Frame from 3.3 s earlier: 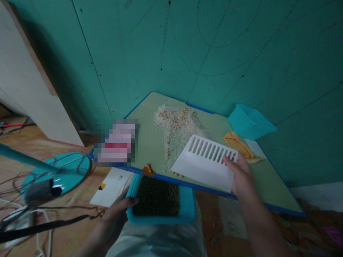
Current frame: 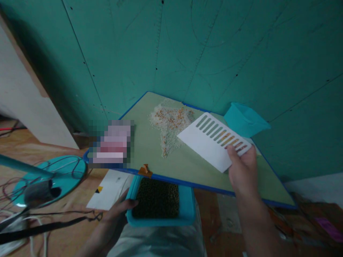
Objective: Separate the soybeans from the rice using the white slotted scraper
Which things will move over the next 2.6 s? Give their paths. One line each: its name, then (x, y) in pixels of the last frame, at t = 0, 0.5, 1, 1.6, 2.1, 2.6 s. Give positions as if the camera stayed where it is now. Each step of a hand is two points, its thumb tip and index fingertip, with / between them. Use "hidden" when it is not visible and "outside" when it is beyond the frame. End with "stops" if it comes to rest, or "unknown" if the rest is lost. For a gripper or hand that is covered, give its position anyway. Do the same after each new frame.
white slotted scraper: (214, 141) (183, 121) (181, 123) (179, 131) (175, 135) (175, 138)
left hand: (138, 197)/(141, 180) (132, 203)/(137, 186) unknown
right hand: (228, 146)/(235, 141) (195, 116)/(197, 115) (192, 118)/(193, 117) (191, 122)/(192, 122) (187, 125)/(189, 126) (185, 128)/(186, 128)

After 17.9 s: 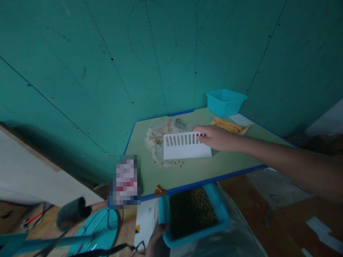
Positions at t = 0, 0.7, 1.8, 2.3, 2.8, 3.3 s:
white slotted scraper: (186, 146) (195, 150) (188, 166) (190, 178) (186, 148) (186, 155)
blue tub with beans: hidden (192, 212) (184, 211) stops
right hand: (197, 138)/(194, 138) (207, 142)/(205, 143) (207, 162)/(204, 166) (214, 172)/(209, 177) (199, 142)/(195, 142) (200, 148)/(195, 148)

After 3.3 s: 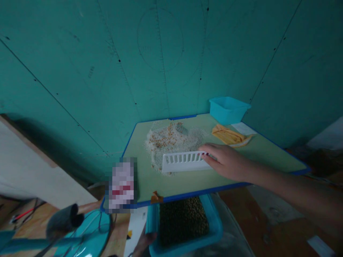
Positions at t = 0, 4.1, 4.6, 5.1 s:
white slotted scraper: (188, 161) (183, 144) (169, 154) (176, 157)
right hand: (203, 156)/(198, 155) (193, 143)/(190, 143) (179, 153)/(177, 150) (187, 156)/(185, 154)

